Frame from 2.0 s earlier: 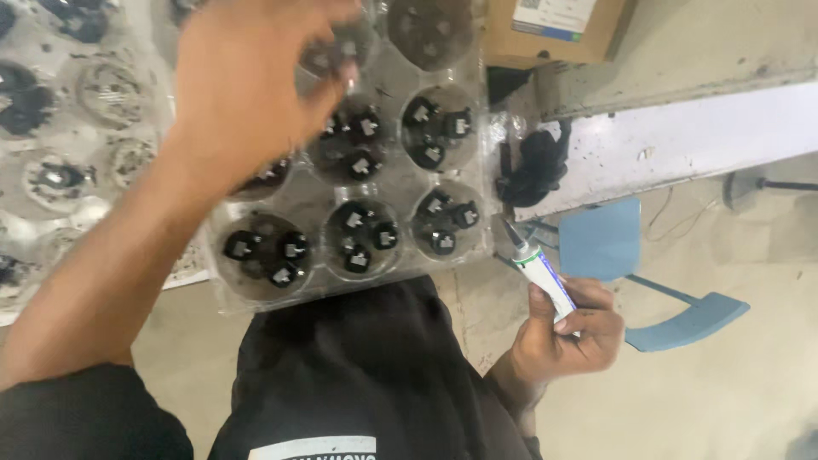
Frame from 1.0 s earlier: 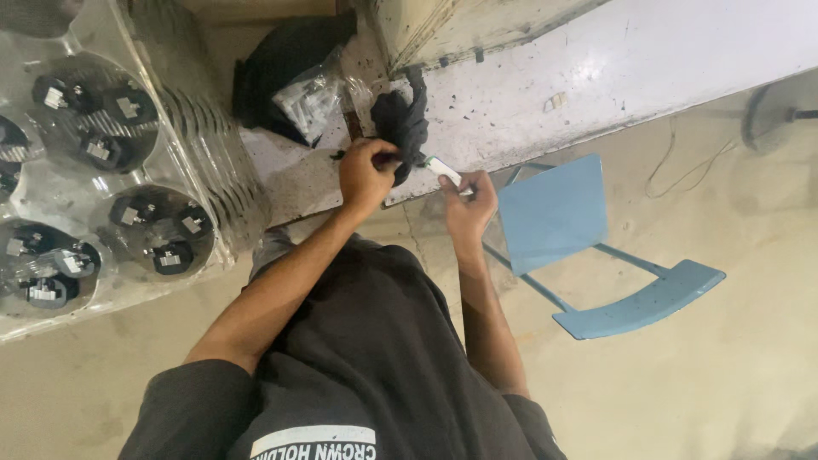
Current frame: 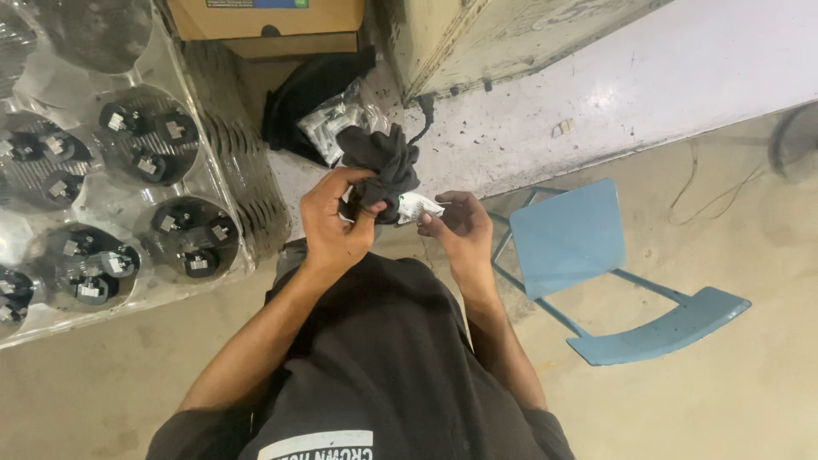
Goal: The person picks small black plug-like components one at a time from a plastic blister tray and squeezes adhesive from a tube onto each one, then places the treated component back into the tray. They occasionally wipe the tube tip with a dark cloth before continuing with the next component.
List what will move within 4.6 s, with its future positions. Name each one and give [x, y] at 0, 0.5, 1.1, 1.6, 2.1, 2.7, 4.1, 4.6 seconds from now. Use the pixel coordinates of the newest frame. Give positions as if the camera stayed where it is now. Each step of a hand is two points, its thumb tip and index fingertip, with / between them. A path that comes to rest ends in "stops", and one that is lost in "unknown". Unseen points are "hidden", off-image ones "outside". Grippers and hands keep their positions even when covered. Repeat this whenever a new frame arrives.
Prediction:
white and blue adhesive tube: [414, 206] [411, 210] [403, 218] [397, 224] [402, 243] [397, 259] [389, 263] [387, 262]
dark wiping cloth: [381, 166] [370, 168] [379, 171] [357, 179] [363, 198] [356, 214] [342, 211] [355, 207]
left hand: [375, 196]/[372, 181] [368, 198]/[360, 179] [374, 223]/[388, 205] [354, 190]/[348, 173] [358, 207]/[352, 197] [357, 222]/[354, 211] [344, 221]/[337, 211] [353, 222]/[348, 212]
right hand: [424, 215]/[437, 195] [439, 219]/[446, 200] [420, 188]/[438, 184] [408, 246]/[414, 220] [402, 267]/[399, 275] [398, 279]/[394, 278] [388, 284]/[388, 282] [393, 272]/[382, 279]

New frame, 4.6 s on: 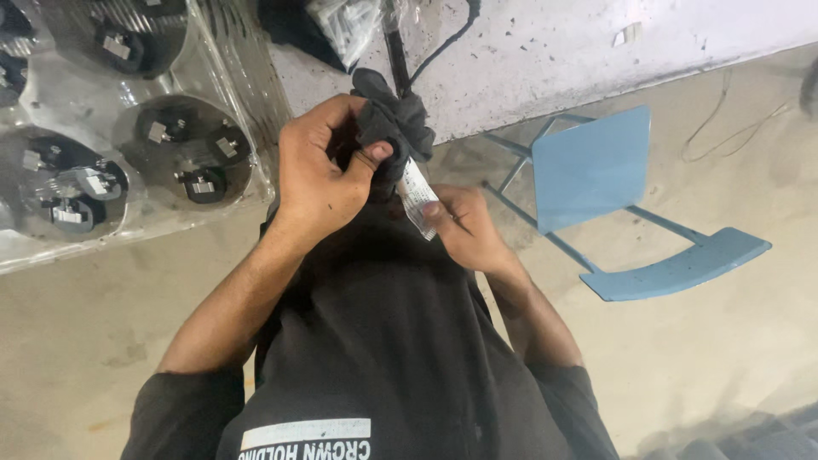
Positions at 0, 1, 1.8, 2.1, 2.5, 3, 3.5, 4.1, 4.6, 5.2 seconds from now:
white and blue adhesive tube: [414, 192] [413, 183] [425, 190] [437, 191] [435, 176] [435, 207] [433, 179] [429, 165] [414, 173] [428, 236]
dark wiping cloth: [391, 123] [389, 123] [395, 113] [426, 108] [440, 101] [431, 116] [429, 97] [423, 91] [407, 96] [417, 150]
left hand: [383, 142]/[379, 130] [380, 145]/[381, 129] [378, 113]/[378, 102] [412, 98]/[417, 89] [430, 112]/[429, 101] [420, 111]/[421, 110] [419, 117]/[420, 103] [414, 113]/[413, 95] [401, 106]/[396, 95] [414, 136]/[421, 135]
right hand: [421, 203]/[408, 210] [413, 210]/[408, 210] [437, 252]/[456, 217] [441, 256]/[444, 248] [427, 215]/[434, 218] [427, 260]/[432, 261] [428, 216]/[435, 219] [438, 195]/[472, 200] [422, 211]/[438, 208] [418, 279]/[403, 272]

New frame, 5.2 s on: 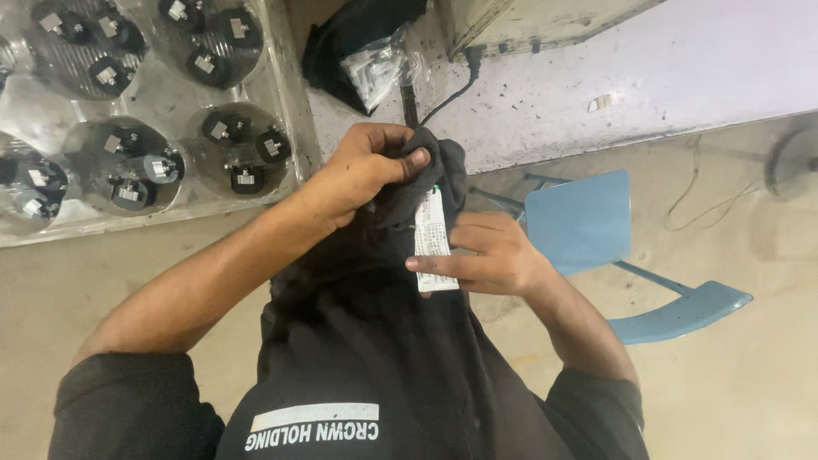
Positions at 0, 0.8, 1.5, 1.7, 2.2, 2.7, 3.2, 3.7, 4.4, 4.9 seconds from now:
white and blue adhesive tube: [433, 238] [444, 224] [462, 168] [457, 167] [488, 160] [486, 166] [474, 124] [432, 60] [328, 90] [239, 86]
dark wiping cloth: [424, 176] [424, 155] [419, 124] [424, 136] [424, 150] [439, 85] [409, 76] stops
left hand: [424, 158]/[429, 159] [416, 159]/[412, 150] [423, 141]/[412, 126] [414, 138]/[413, 121] [400, 125]/[407, 129] [426, 128]/[411, 73] [305, 173]/[298, 124] outside outside outside
right hand: [422, 281]/[410, 265] [433, 257]/[456, 205] [456, 174]/[464, 157] [457, 173]/[468, 167] [496, 171]/[501, 155] [505, 178]/[499, 157] [490, 139]/[480, 118] [444, 95]/[435, 47] [340, 124]/[333, 87] [252, 112]/[251, 72]

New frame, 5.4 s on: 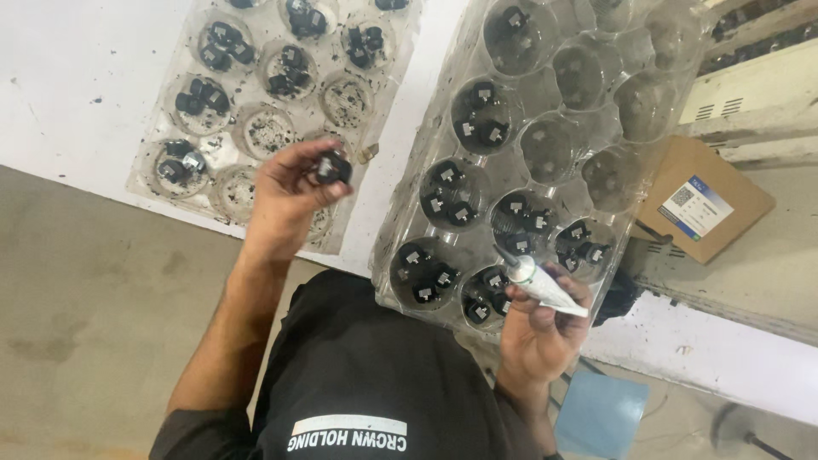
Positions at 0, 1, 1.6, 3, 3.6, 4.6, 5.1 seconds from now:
white and blue adhesive tube: [539, 284] [501, 313] [503, 313] [511, 314] [509, 312] [571, 335] [561, 332]
small black plug component: [332, 167] [435, 256] [442, 252] [461, 273] [453, 268] [496, 61] [508, 58]
left hand: [343, 188]/[332, 147] [408, 270]/[436, 233] [424, 273]/[448, 230] [446, 287]/[465, 253] [438, 279]/[456, 250] [483, 86]/[475, 54] unknown
right hand: [548, 314]/[566, 285] [495, 324]/[529, 329] [500, 322]/[530, 329] [516, 326]/[542, 338] [509, 321]/[535, 330] [576, 355]/[606, 361] [563, 349]/[594, 355]

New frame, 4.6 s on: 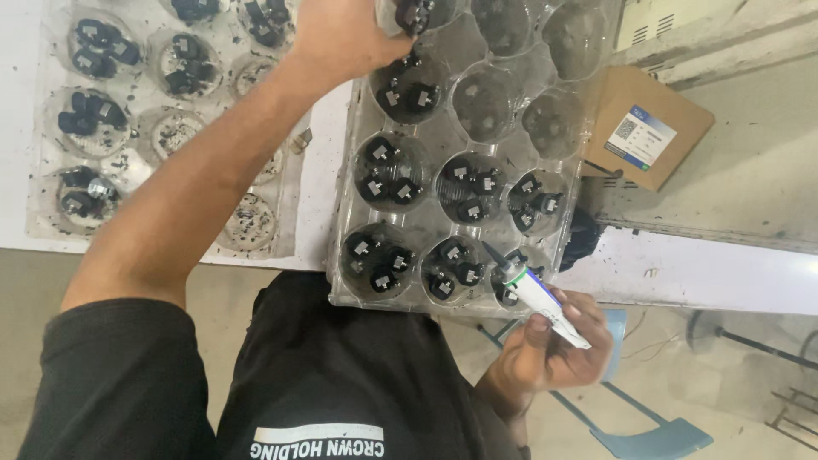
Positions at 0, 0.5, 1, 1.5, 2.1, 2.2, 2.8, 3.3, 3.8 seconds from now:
white and blue adhesive tube: [534, 294] [526, 292] [512, 260] [493, 257] [485, 258] [501, 256] [492, 304] [479, 303] [481, 307]
small black plug component: [413, 14] [423, 9] [435, 3] stops
small black plug component: [101, 190] [101, 190] [99, 193] [97, 197] [78, 187] [54, 180] [366, 248] [388, 254] [394, 252]
right hand: [541, 314]/[571, 313] [530, 309]/[561, 308] [523, 276]/[548, 271] [504, 272]/[530, 264] [498, 272]/[524, 258] [511, 276]/[534, 254] [500, 324]/[542, 315] [480, 319]/[515, 320] [481, 317]/[514, 325]

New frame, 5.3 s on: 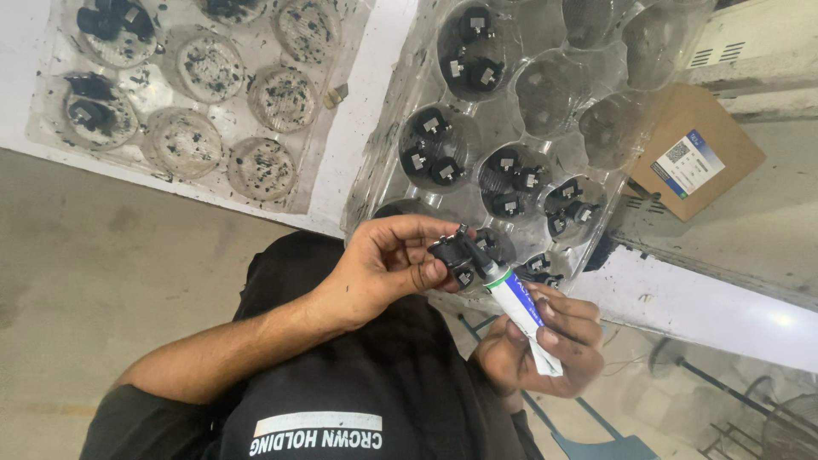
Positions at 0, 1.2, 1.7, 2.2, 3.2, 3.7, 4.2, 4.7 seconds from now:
white and blue adhesive tube: [516, 304] [563, 295] [574, 285] [568, 268] [542, 266] [535, 304] [511, 314] [508, 314]
small black plug component: [87, 115] [87, 115] [87, 115] [87, 115] [190, 123] [432, 244] [442, 241] [444, 241]
right hand: [522, 316]/[548, 326] [567, 312]/[596, 319] [577, 300]/[604, 305] [576, 280]/[602, 284] [551, 287]/[585, 270] [535, 323]/[576, 321] [515, 331]/[549, 338] [519, 326]/[544, 334]

